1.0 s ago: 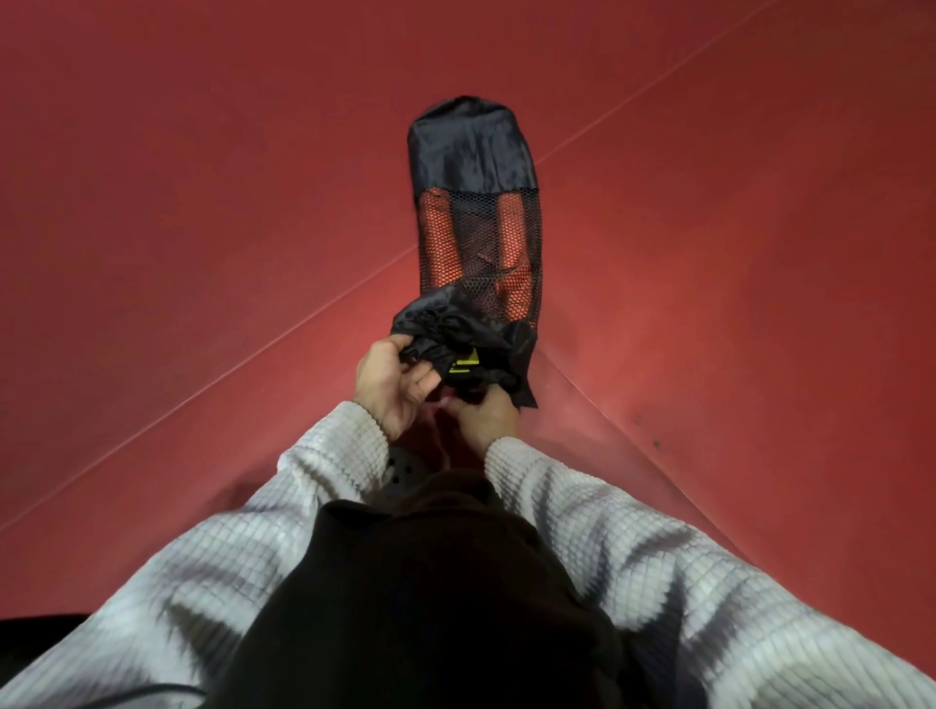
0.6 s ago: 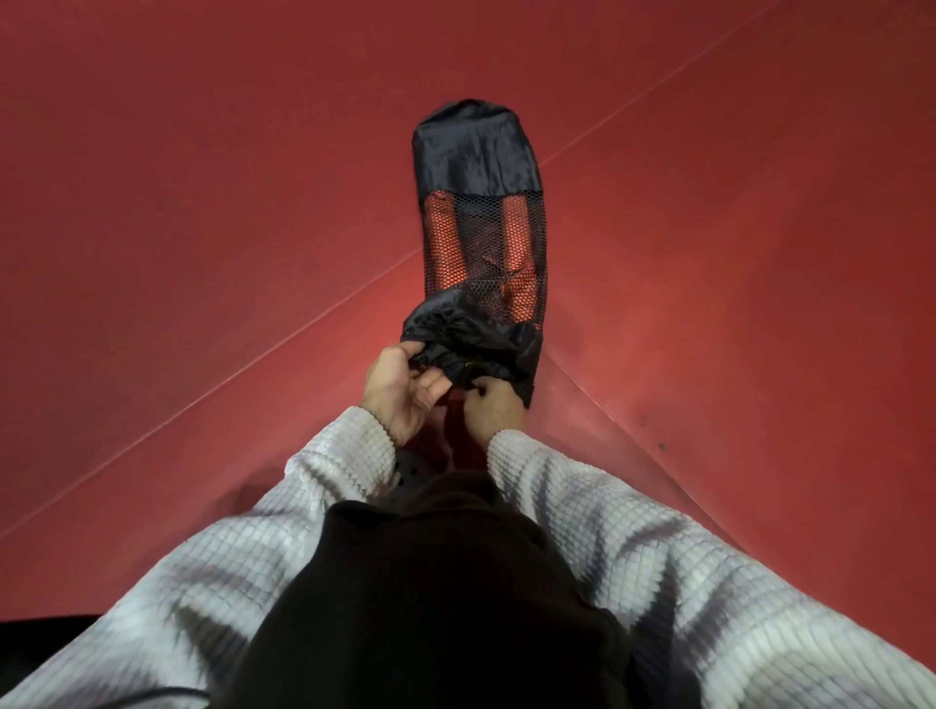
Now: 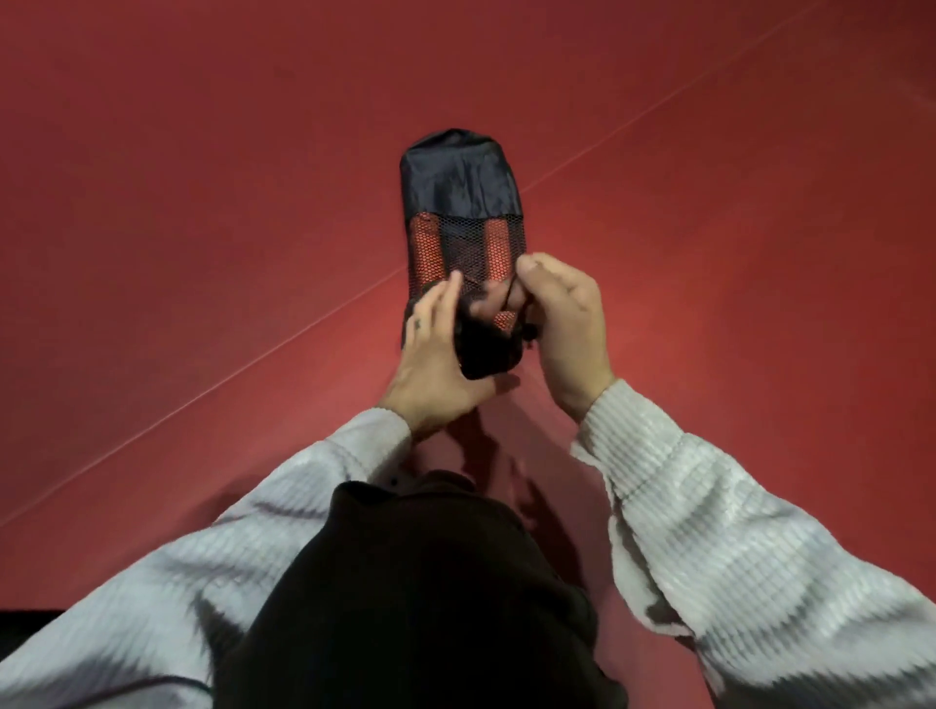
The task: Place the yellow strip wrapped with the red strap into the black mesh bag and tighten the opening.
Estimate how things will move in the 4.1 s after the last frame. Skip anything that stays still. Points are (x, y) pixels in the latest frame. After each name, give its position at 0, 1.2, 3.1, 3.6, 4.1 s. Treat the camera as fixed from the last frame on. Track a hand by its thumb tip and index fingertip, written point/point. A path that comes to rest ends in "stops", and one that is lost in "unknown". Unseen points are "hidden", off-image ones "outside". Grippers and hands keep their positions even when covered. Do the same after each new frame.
black mesh bag with red-strapped bundle: (464, 251) (456, 237) (336, 210) (95, 113) hidden
left hand: (512, 377)/(455, 282) (494, 336)/(490, 319) (275, 215)/(288, 246) unknown
right hand: (514, 263)/(506, 308) (493, 305)/(533, 351) (302, 244)/(306, 257) (189, 219)/(184, 134) unknown

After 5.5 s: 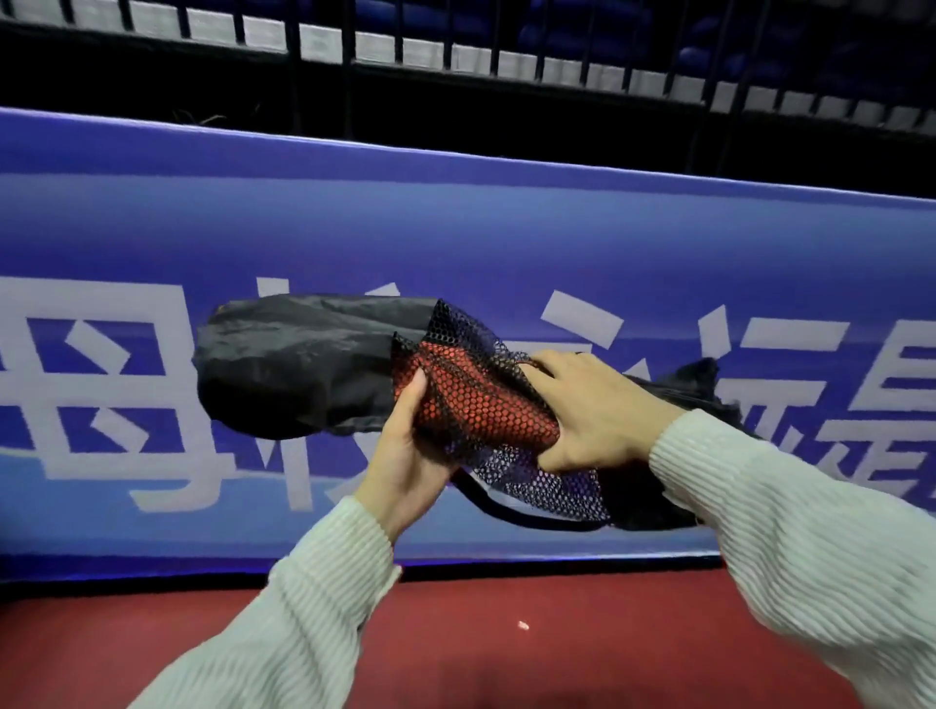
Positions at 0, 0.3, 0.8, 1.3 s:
black mesh bag with red-strapped bundle: (465, 403) (511, 289) (520, 185) (515, 148)
left hand: (428, 370)/(459, 370) (489, 265)/(508, 265) (512, 166)/(524, 167) (500, 115)/(498, 126)
right hand: (537, 464)/(515, 379) (562, 340)/(550, 280) (556, 219)/(558, 184) (565, 130)/(566, 133)

